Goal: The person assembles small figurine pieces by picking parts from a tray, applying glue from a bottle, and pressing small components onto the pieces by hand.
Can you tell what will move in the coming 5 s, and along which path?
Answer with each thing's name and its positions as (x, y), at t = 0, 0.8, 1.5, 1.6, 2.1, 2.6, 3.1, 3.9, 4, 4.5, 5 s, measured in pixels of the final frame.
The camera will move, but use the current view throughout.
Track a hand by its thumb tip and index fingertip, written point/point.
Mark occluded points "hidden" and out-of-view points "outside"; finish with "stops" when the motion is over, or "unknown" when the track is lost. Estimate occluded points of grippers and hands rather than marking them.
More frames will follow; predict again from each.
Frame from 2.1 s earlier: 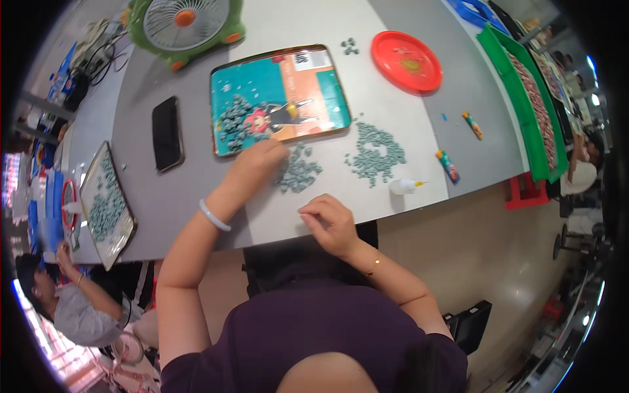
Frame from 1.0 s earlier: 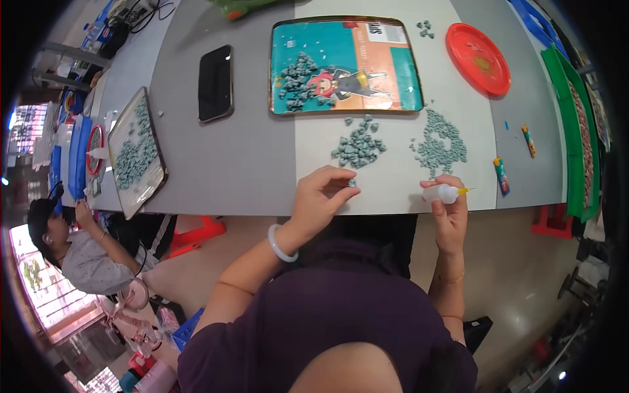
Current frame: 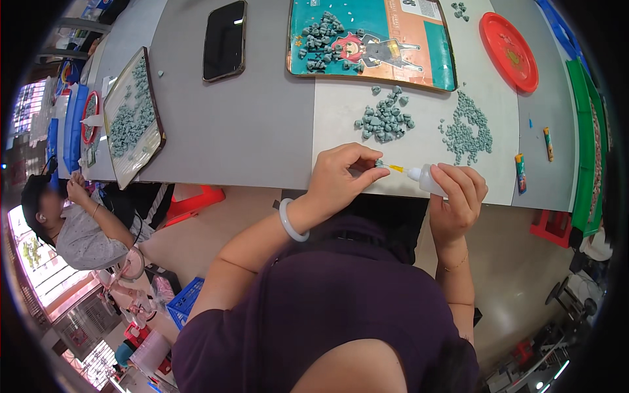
glue bottle with yellow nozzle: (429, 178) (429, 177) (494, 180) stops
tiny teal component: hidden hidden hidden hidden hidden (408, 162) (416, 158) (384, 170) (383, 171) hidden hidden
right hand: (440, 179)/(435, 168) (442, 180)/(438, 168) (479, 183)/(493, 187) (456, 157)/(461, 155) (438, 133)/(440, 129) (419, 166)/(417, 161) (425, 159)/(426, 155) (391, 172)/(392, 169) (390, 172)/(394, 169) (383, 174)/(389, 169) (388, 173)/(390, 170)

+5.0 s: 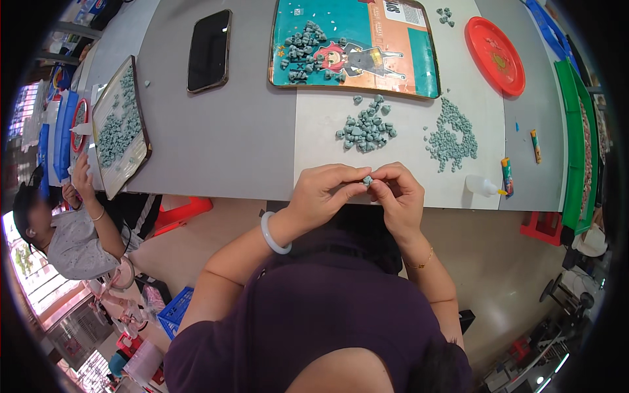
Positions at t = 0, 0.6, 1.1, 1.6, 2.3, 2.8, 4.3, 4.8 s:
glue bottle with yellow nozzle: (480, 185) (480, 185) (480, 185) (480, 185) (480, 185) (480, 185) (414, 184) (414, 188)
teal figurine piece: (367, 181) (366, 183) (366, 186) (364, 184) (363, 184) (360, 171) (351, 9) hidden
left hand: (360, 187)/(367, 173) (357, 184)/(359, 179) (354, 185)/(361, 184) (355, 182)/(359, 179) (359, 189)/(367, 176) (355, 175)/(360, 159) (366, 184)/(363, 169) (367, 182)/(362, 169)
right hand: (371, 182)/(373, 180) (364, 190)/(370, 181) (365, 191)/(368, 183) (364, 192)/(369, 184) (369, 188)/(370, 184) (370, 183)/(369, 175) (417, 190)/(419, 173) (425, 190)/(418, 179)

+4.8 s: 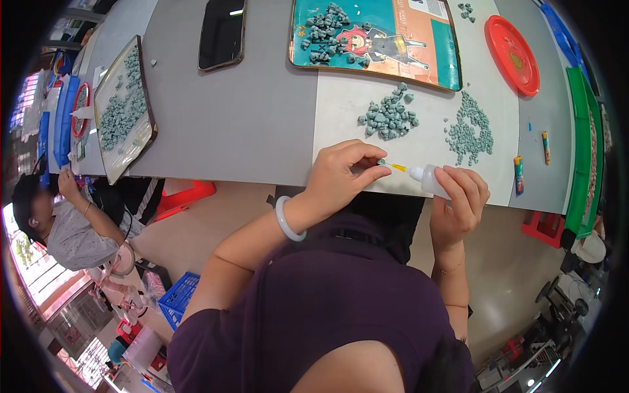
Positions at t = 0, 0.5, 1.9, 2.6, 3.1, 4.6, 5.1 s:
glue bottle with yellow nozzle: (433, 180) (436, 181) (495, 179) stops
teal figurine piece: (381, 162) (381, 162) (378, 161) (380, 161) (382, 168) (382, 170) (374, 85)
tiny teal component: hidden hidden hidden (418, 156) (387, 170) hidden hidden
left hand: (387, 171)/(383, 157) (388, 173)/(381, 157) (382, 170)/(379, 155) (383, 171)/(381, 157) (388, 178)/(383, 162) (373, 168)/(383, 162) (365, 72)/(358, 59)
right hand: (443, 181)/(439, 171) (447, 185)/(443, 171) (432, 136)/(432, 133) (427, 157)/(429, 154) (393, 173)/(396, 168) (387, 173)/(389, 167) (396, 168)/(394, 157)

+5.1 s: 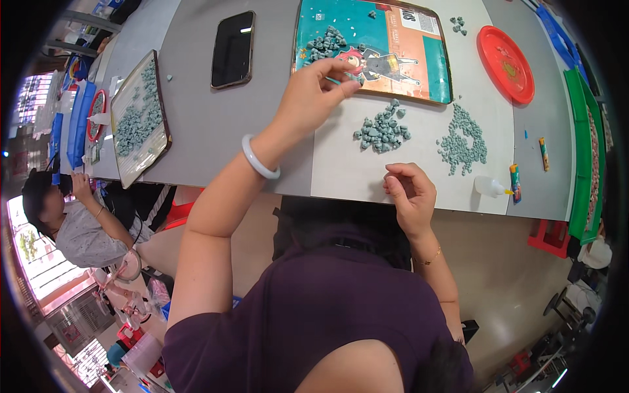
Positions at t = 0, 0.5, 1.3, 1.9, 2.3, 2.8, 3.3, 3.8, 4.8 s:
glue bottle with yellow nozzle: (488, 187) (488, 187) (425, 187) (424, 191) (428, 192) (481, 188) (489, 188) stops
teal figurine piece: (368, 102) (354, 33) stops
left hand: (358, 91)/(353, 79) (354, 142)/(354, 135) (370, 180)/(375, 168) unknown
right hand: (390, 179)/(388, 169) (409, 191)/(417, 180) (423, 193)/(429, 175) (433, 191)/(428, 180) (436, 193)/(434, 181) (471, 186)/(482, 179) (449, 158)/(452, 157) (427, 161)/(429, 159) (380, 187)/(388, 182)

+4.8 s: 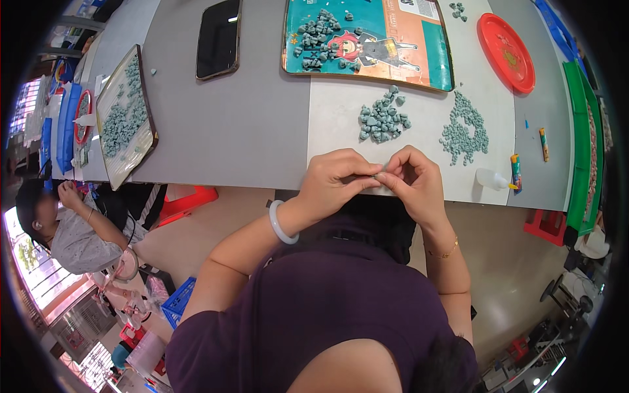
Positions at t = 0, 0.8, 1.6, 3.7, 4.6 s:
glue bottle with yellow nozzle: (490, 179) (490, 179) (490, 179) (428, 179) (489, 181)
left hand: (374, 182)/(379, 169) (366, 171)/(379, 167) (365, 112)/(367, 104) (372, 171)/(374, 157) (373, 172)/(374, 157)
right hand: (380, 179)/(388, 173) (379, 176)/(383, 172) (389, 175)/(387, 171) (435, 177)/(434, 168) (486, 183)/(506, 189)

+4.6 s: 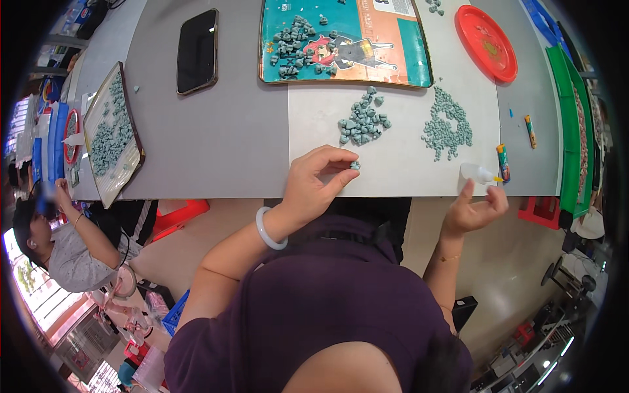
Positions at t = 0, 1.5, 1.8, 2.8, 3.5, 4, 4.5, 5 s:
tiny teal component: hidden (396, 150) (394, 151) (382, 160) (361, 169) hidden hidden hidden
left hand: (356, 173)/(356, 159) (353, 173)/(357, 160) (355, 173)/(357, 159) (356, 173)/(360, 159) (355, 176)/(361, 163) (352, 174)/(360, 161) (351, 171)/(362, 165) (340, 132)/(342, 118)
right hand: (473, 175)/(493, 180) (405, 154)/(406, 151) (403, 154)/(405, 151) (392, 161)/(393, 158) (367, 172)/(370, 168) (363, 173)/(368, 166) (359, 176)/(364, 172) (371, 170)/(370, 157)

